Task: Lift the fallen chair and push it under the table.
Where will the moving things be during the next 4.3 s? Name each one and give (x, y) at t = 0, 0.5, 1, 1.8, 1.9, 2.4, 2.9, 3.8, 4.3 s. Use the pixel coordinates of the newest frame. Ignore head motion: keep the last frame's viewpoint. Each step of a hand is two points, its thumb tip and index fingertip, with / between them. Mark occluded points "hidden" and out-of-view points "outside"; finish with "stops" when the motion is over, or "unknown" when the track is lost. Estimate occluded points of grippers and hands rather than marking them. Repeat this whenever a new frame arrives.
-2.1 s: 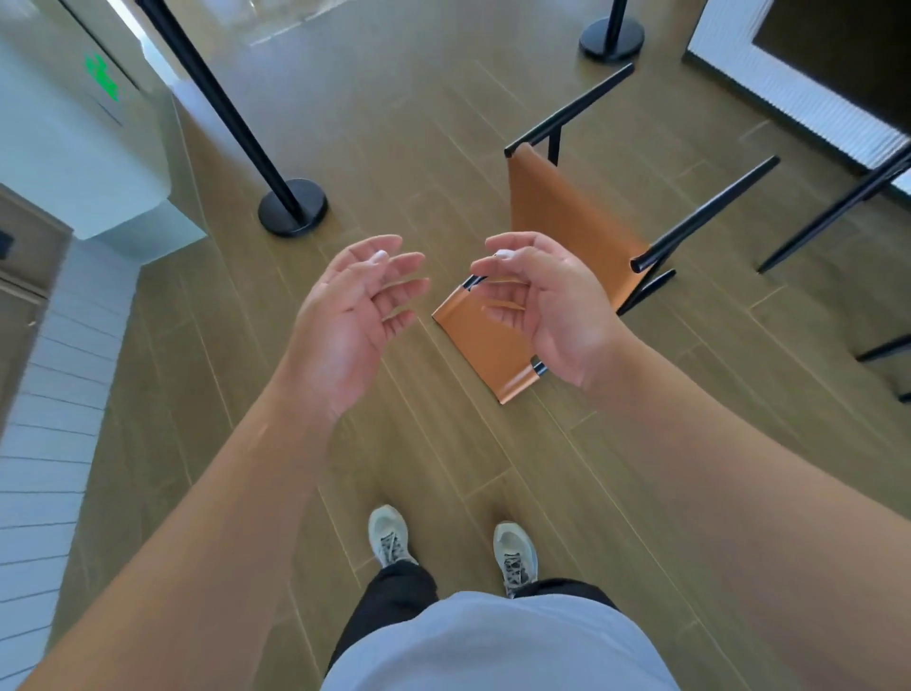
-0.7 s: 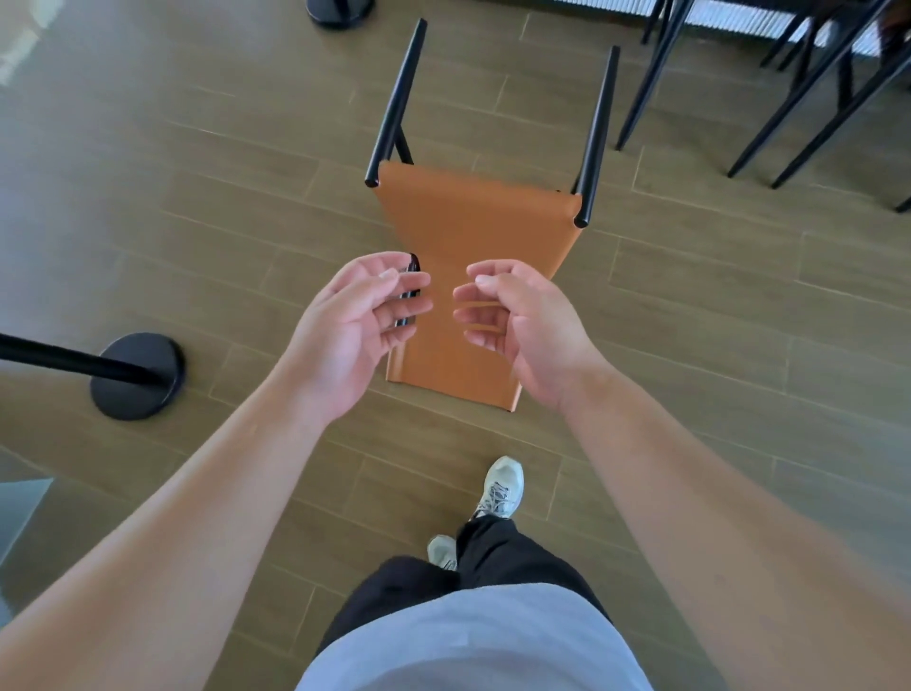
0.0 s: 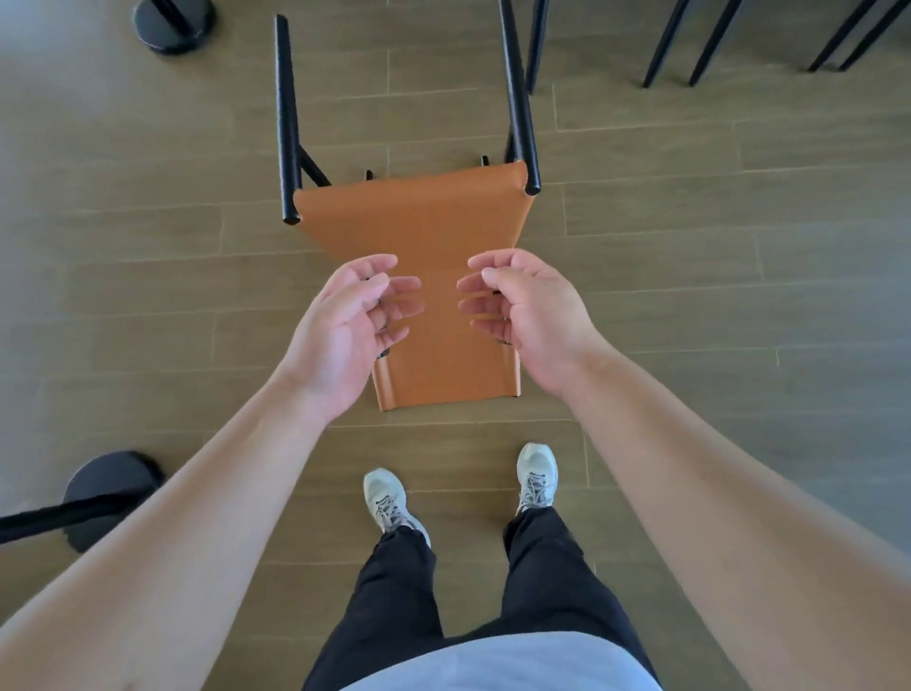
orange leather chair with black legs: (434, 264) (434, 264) (434, 264) (441, 320) (441, 319) (441, 314) (432, 282) (402, 101) (377, 8)
left hand: (383, 281)/(398, 260) (400, 334)/(406, 328) (442, 379)/(439, 371) (417, 404)/(435, 374) (414, 405)/(433, 374) (411, 403)/(434, 373) (401, 383)/(429, 353) (347, 202)/(382, 186) (342, 105)/(353, 88)
right hand: (488, 274)/(467, 264) (451, 329)/(440, 324) (458, 381)/(458, 374) (490, 394)/(466, 372) (492, 394)/(466, 372) (493, 393)/(467, 371) (500, 372)/(471, 346) (491, 184)/(475, 182) (460, 94)/(460, 82)

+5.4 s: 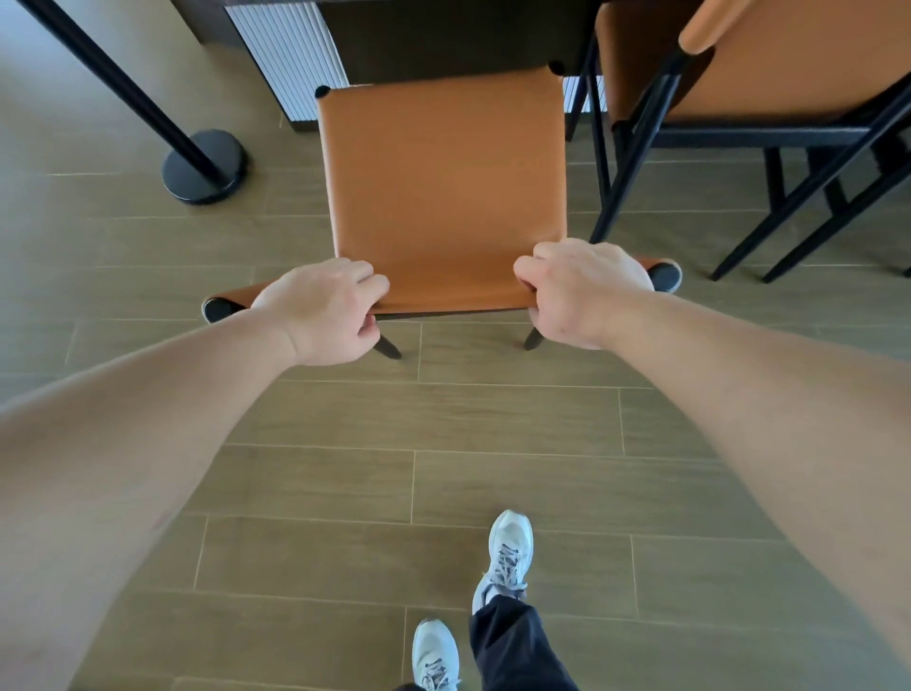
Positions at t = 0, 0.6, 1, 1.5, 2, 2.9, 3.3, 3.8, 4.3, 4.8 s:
orange leather chair with black legs: (448, 235) (447, 194) (438, 138) (433, 100) (426, 104) outside outside outside outside outside
left hand: (368, 314)/(361, 306) (361, 245)/(357, 226) (368, 180)/(358, 165) (367, 152)/(359, 143) (362, 151)/(359, 142) outside outside outside outside outside
right hand: (535, 292)/(539, 293) (529, 227)/(530, 224) (522, 162)/(524, 160) (516, 144)/(526, 137) (525, 132)/(526, 132) outside outside outside outside outside

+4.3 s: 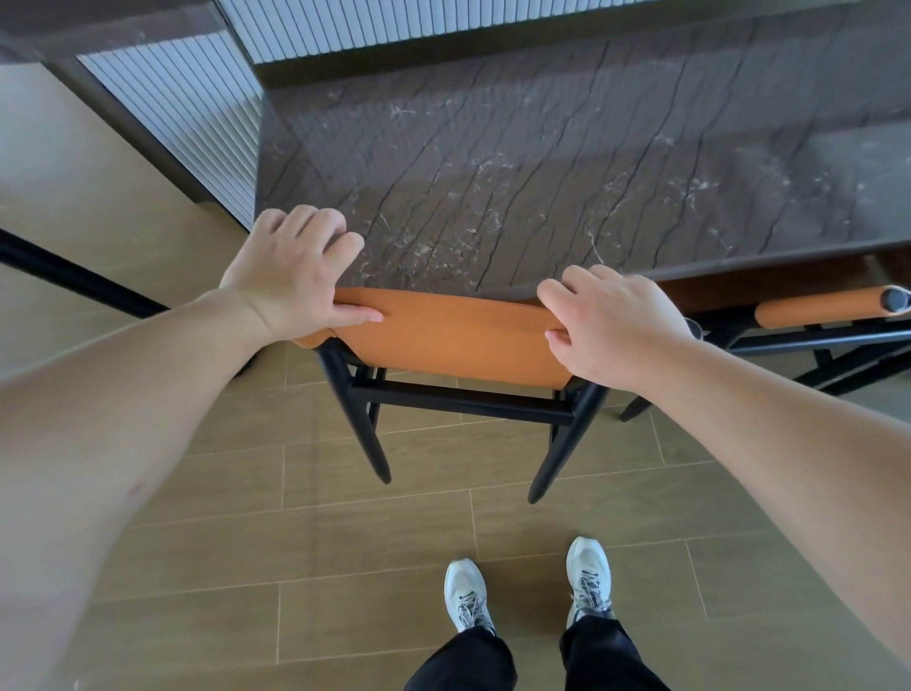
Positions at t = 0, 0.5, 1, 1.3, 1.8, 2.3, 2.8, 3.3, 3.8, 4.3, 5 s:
orange leather chair with black legs: (458, 342) (447, 346) (498, 342) (504, 334) (489, 333) (476, 337) (513, 346) (519, 351) (514, 344) (519, 338) (523, 338)
left hand: (376, 311)/(337, 247) (364, 323)/(323, 282) (428, 338)/(382, 307) (438, 329)/(391, 298) (416, 327)/(373, 286) (398, 325)/(359, 291) (447, 365)/(407, 343) (449, 366)/(411, 367) (433, 363)/(404, 360) (446, 358)/(420, 353) (449, 352)/(424, 346)
right hand: (553, 326)/(556, 299) (545, 326)/(546, 300) (602, 313)/(605, 286) (606, 305)/(616, 276) (587, 311)/(595, 291) (559, 317)/(562, 298) (607, 332)/(620, 323) (604, 340)/(618, 341) (592, 333)/(601, 331) (599, 328)/(606, 324) (592, 334)/(595, 326)

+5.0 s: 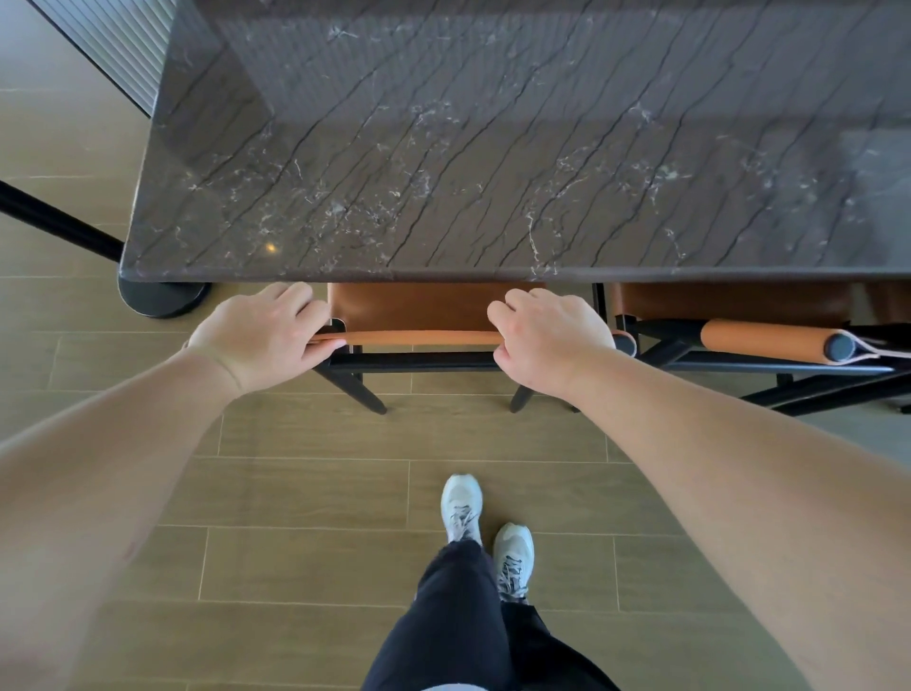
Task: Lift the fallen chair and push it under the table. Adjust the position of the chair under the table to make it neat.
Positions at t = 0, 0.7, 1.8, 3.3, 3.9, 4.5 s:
orange leather chair with black legs: (420, 332) (365, 330) (381, 334) (379, 335) (378, 331) (383, 317)
orange leather chair with black legs: (776, 335) (776, 335) (888, 342) (887, 345) (903, 346) outside
left hand: (333, 337)/(301, 327) (532, 356)/(545, 316) (607, 376)/(636, 356) (591, 368)/(621, 352) (645, 349)/(644, 334) (894, 297)/(851, 282)
right hand: (499, 338)/(506, 328) (588, 379)/(571, 339) (864, 361)/(817, 338) (830, 351)/(810, 348) (830, 358)/(792, 337) (908, 326)/outside

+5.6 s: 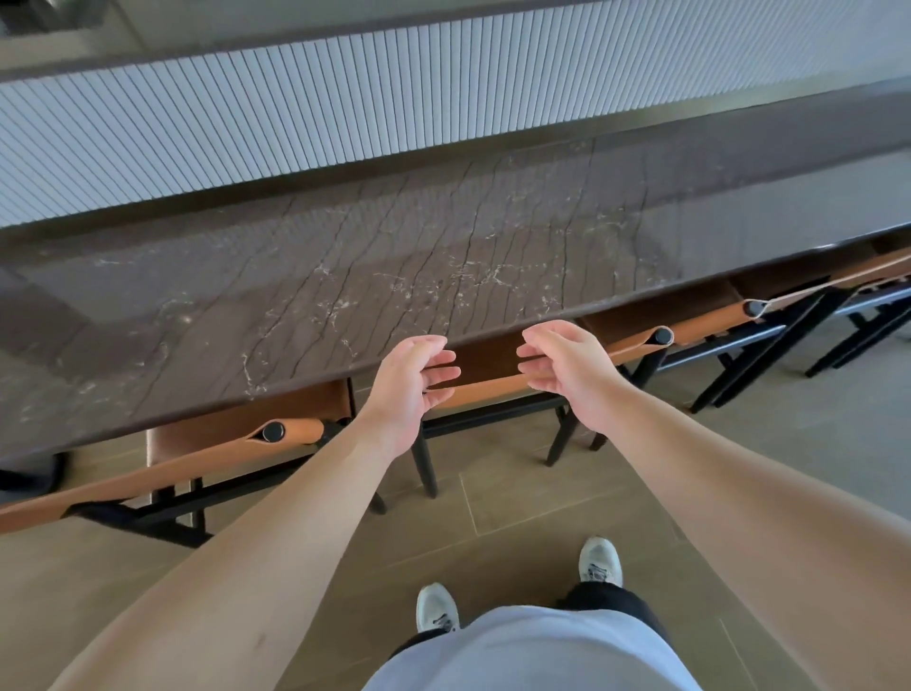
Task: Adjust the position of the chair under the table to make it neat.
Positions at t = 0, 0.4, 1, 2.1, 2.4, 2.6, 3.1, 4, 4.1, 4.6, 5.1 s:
orange leather chair with black legs: (491, 382) (491, 382) (491, 382) (491, 382) (507, 380) (492, 387) (477, 397) (464, 406) (461, 407) (464, 400) (449, 396)
orange leather chair with black legs: (726, 313) (726, 313) (726, 313) (726, 313) (737, 317) (736, 320) (747, 323) (760, 310) (760, 308) (786, 293) (827, 282)
left hand: (437, 342)/(445, 340) (574, 313)/(575, 312) (725, 298)/(702, 300) (701, 309)/(693, 302) (688, 336)/(667, 320) (664, 346)/(653, 327) (666, 345)/(649, 339) (668, 330)/(655, 319) (671, 329)/(660, 315) (719, 297)/(711, 288) (777, 249)/(773, 249)
right hand: (528, 332)/(522, 332) (645, 304)/(634, 305) (774, 285)/(761, 290) (753, 299)/(740, 292) (749, 312)/(731, 306) (749, 324)/(733, 309) (742, 322)/(727, 308) (726, 318)/(712, 302) (727, 318)/(712, 301) (749, 302)/(741, 293) (819, 243)/(812, 244)

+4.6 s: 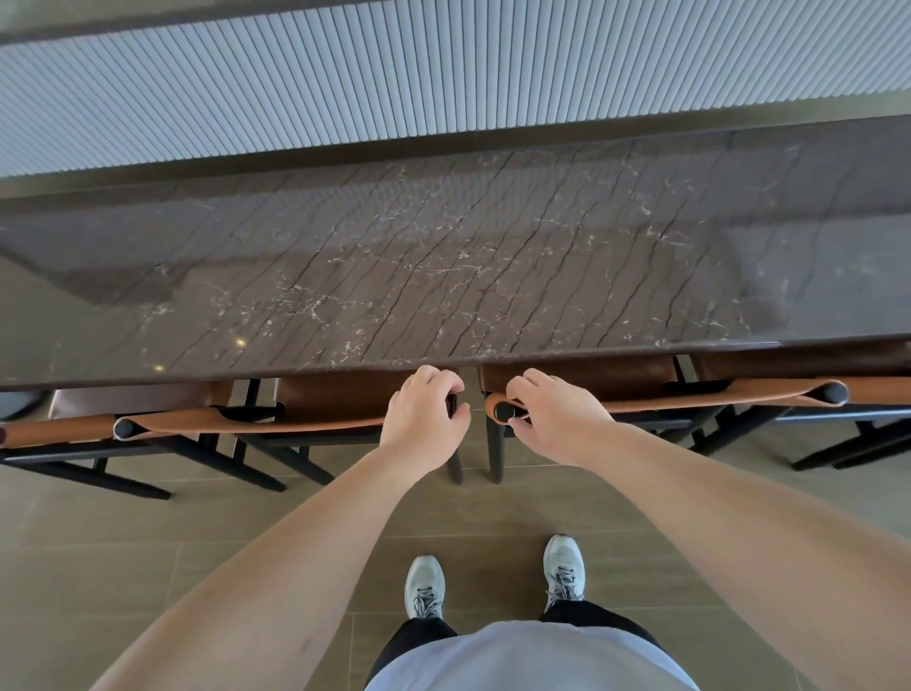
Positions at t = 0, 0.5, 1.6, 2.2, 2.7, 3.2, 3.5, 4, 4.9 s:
orange leather chair with black legs: (641, 396) (664, 402) (664, 402) (664, 402) (664, 402) (663, 395) (654, 398) stops
orange leather chair with black legs: (861, 382) (861, 382) (861, 382) (861, 382) (861, 382) outside outside outside outside
left hand: (465, 402)/(464, 387) (523, 364)/(527, 361) (654, 403)/(663, 399) outside outside (853, 404)/(855, 389) (843, 401)/(843, 384) (829, 407)/(832, 394) (840, 398)/(837, 379)
right hand: (509, 413)/(511, 399) (602, 364)/(595, 362) (783, 405)/(764, 400) outside outside outside outside outside outside

